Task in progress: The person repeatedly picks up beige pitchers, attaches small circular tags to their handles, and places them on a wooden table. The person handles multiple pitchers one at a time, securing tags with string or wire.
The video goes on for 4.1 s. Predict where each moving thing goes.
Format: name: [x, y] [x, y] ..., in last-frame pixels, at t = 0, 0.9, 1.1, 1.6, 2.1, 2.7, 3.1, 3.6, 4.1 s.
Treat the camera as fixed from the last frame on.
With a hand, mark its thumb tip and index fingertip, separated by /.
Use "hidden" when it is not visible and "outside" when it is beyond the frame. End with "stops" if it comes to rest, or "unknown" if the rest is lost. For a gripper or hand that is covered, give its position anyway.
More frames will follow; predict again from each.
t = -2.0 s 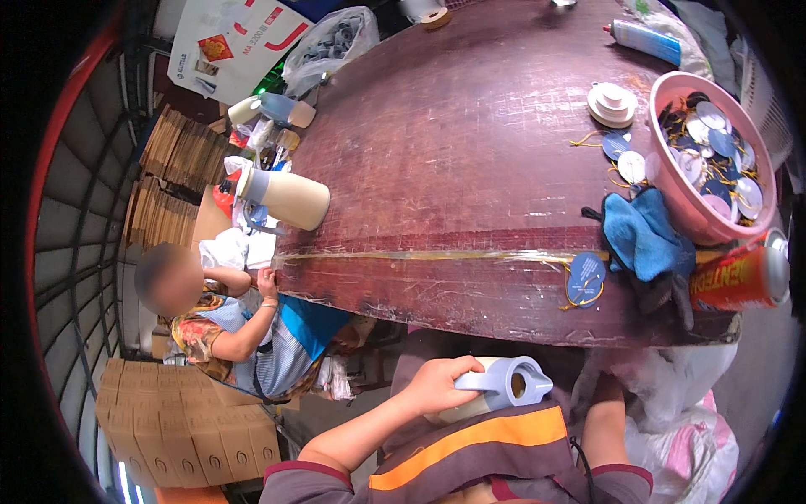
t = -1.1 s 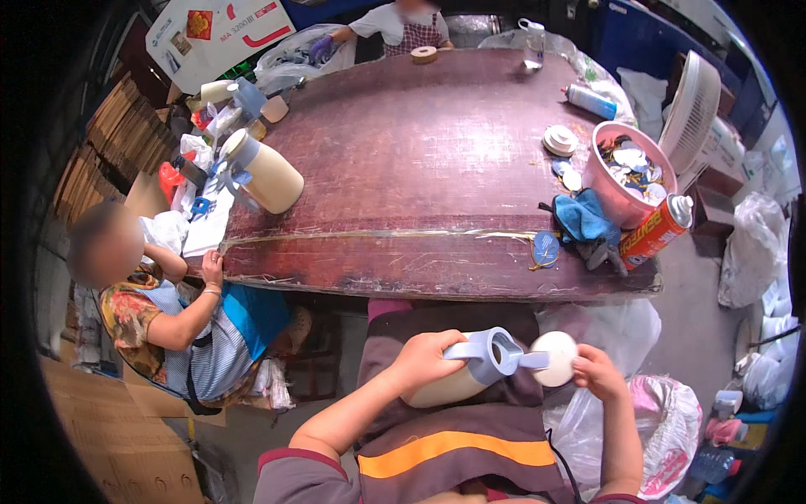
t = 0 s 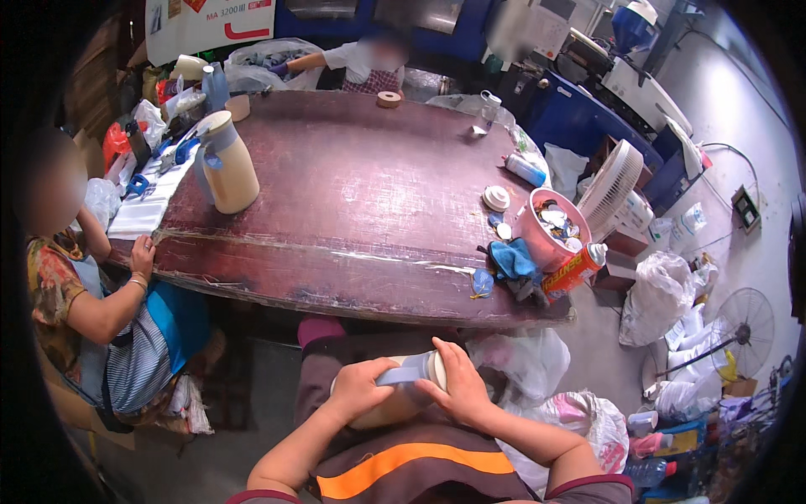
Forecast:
beige pitcher with blue handle: [388, 391] [370, 383] [359, 401] [399, 389] [406, 350] [380, 368] stops
white round pitcher lid: [437, 369] [413, 354] [350, 415] [428, 342] [417, 298] [384, 319] [383, 318] [381, 318] [376, 323]
round blue tag with gold string: [482, 281] [482, 281] [482, 281] [482, 281] [484, 277] [413, 347] [378, 337] [396, 324] [449, 319]
left hand: [390, 383]/[395, 366] [418, 391]/[416, 373] [379, 350]/[380, 337] [413, 380]/[404, 376] [399, 349]/[400, 350] [382, 345]/[387, 341] [373, 339]/[375, 339] [374, 333]/[377, 321] [376, 349]/[366, 335]
right hand: [419, 383]/[436, 340] [431, 351]/[433, 327] [423, 421]/[406, 381] [427, 353]/[415, 334] [483, 274]/[497, 269] [413, 348]/[410, 341] [427, 341]/[417, 337] [400, 337]/[404, 295] [449, 312]/[446, 304]

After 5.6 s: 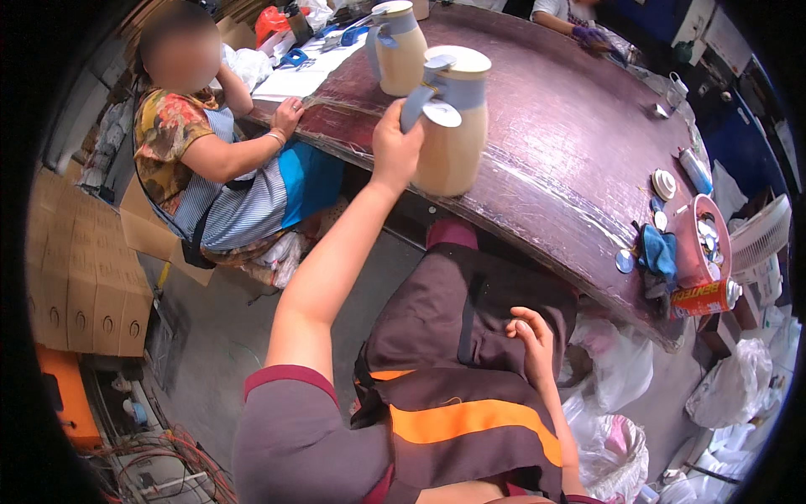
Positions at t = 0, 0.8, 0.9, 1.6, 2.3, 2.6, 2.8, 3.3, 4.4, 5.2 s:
beige pitcher with blue handle: [450, 130] [442, 61] [444, 61] [399, 39] stops
white round pitcher lid: [457, 59] [441, 16] [443, 16] outside stops
left hand: [427, 115]/[422, 105] [468, 129]/[470, 98] [462, 125]/[464, 95] [513, 195]/[511, 191] [510, 187]/[504, 186] stops
right hand: [519, 324]/[514, 312] [589, 246]/[589, 239] [589, 248]/[589, 241] [588, 246]/[592, 233] [580, 240]/[583, 234] [602, 230]/[611, 219] [600, 234]/[610, 222] [603, 233]/[606, 228] [602, 234]/[605, 231] [602, 234]/[602, 234]

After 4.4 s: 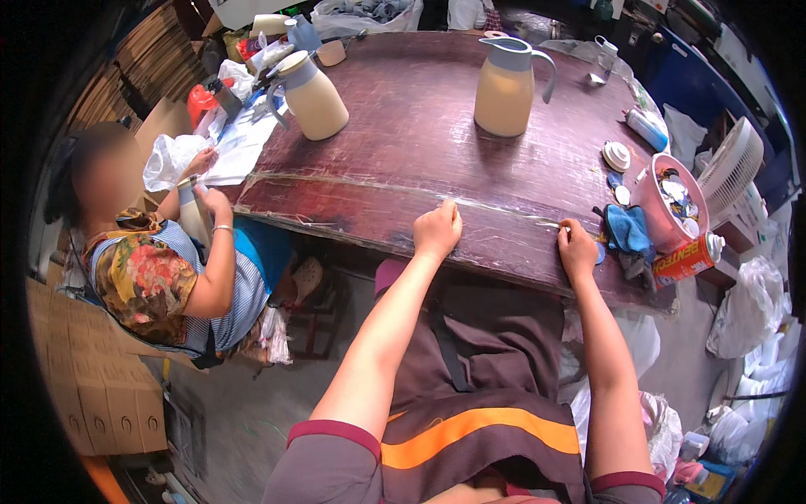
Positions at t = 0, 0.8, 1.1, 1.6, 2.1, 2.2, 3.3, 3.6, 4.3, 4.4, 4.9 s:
beige pitcher with blue handle: [505, 88] [505, 88] [505, 88] [505, 88] [505, 88] [505, 88] [505, 88] [502, 92] [558, 168] [554, 196] [486, 350]
left hand: [457, 213]/[451, 215] [455, 214]/[448, 215] [456, 213]/[449, 215] [455, 213]/[449, 214] [457, 212]/[450, 214] [457, 213]/[450, 215] [463, 210]/[458, 214] [466, 217]/[462, 217] [461, 211]/[458, 212] [458, 207]/[454, 210] [500, 271]/[501, 284]
right hand: [563, 230]/[565, 225] [563, 230]/[564, 229] [564, 229]/[564, 228] [565, 229]/[564, 228] [567, 229]/[566, 226] [570, 227]/[568, 224] [524, 129]/[522, 109] [508, 61]/[514, 37] [616, 173]/[606, 175] [622, 202]/[608, 196] [528, 359]/[526, 339]

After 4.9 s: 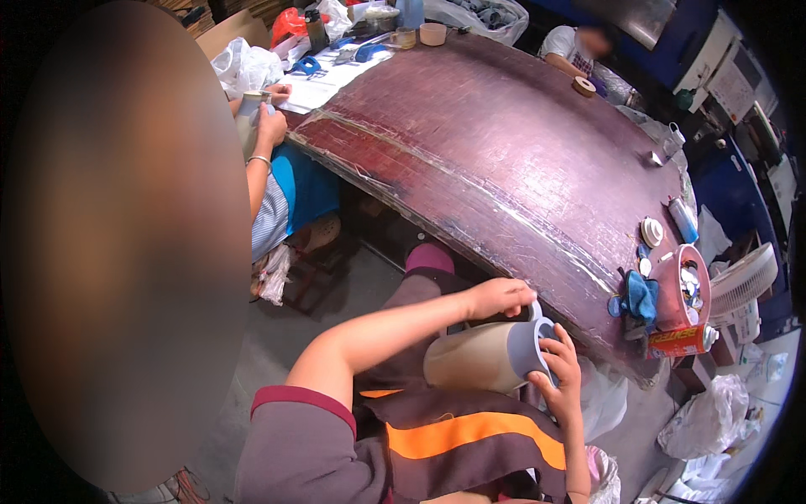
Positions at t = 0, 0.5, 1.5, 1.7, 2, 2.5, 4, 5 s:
beige pitcher with blue handle: [489, 357] [483, 346] [490, 334] [491, 335] [491, 336] [491, 335] [482, 353] [454, 363]
white round pitcher lid: hidden hidden hidden hidden hidden hidden [545, 343] [491, 386]
left hand: [530, 288]/[524, 301] [505, 306]/[506, 300] [502, 290]/[508, 284] [498, 292]/[507, 286] [496, 292]/[507, 285] [502, 289]/[511, 284] [488, 339]/[494, 330] [498, 314]/[501, 310]
right hand: [530, 375]/[535, 356] [541, 397]/[536, 398] [536, 398]/[536, 393] [535, 403]/[536, 398] [534, 403]/[536, 399] [526, 401]/[530, 397] [536, 378]/[562, 347] [476, 398]/[465, 379]

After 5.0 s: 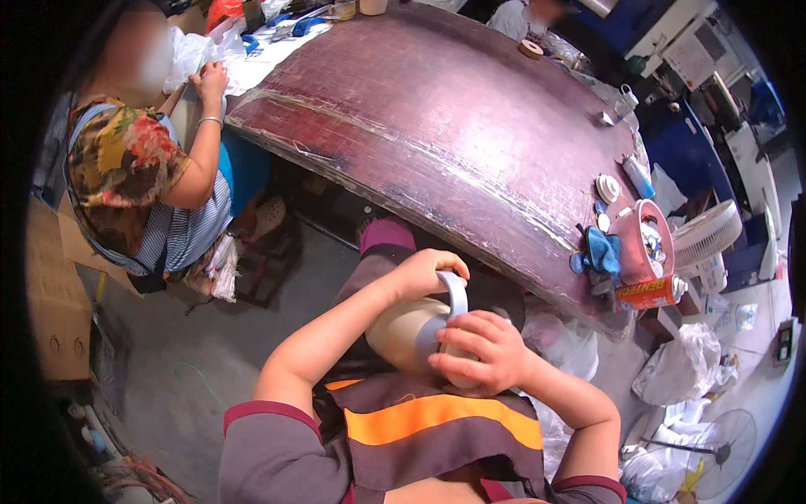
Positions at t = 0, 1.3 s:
beige pitcher with blue handle: [422, 338] [460, 325]
white round pitcher lid: [466, 358] [493, 280]
left hand: [461, 282]/[463, 278] [471, 320]/[465, 315]
right hand: [452, 373]/[438, 355] [483, 289]/[481, 257]

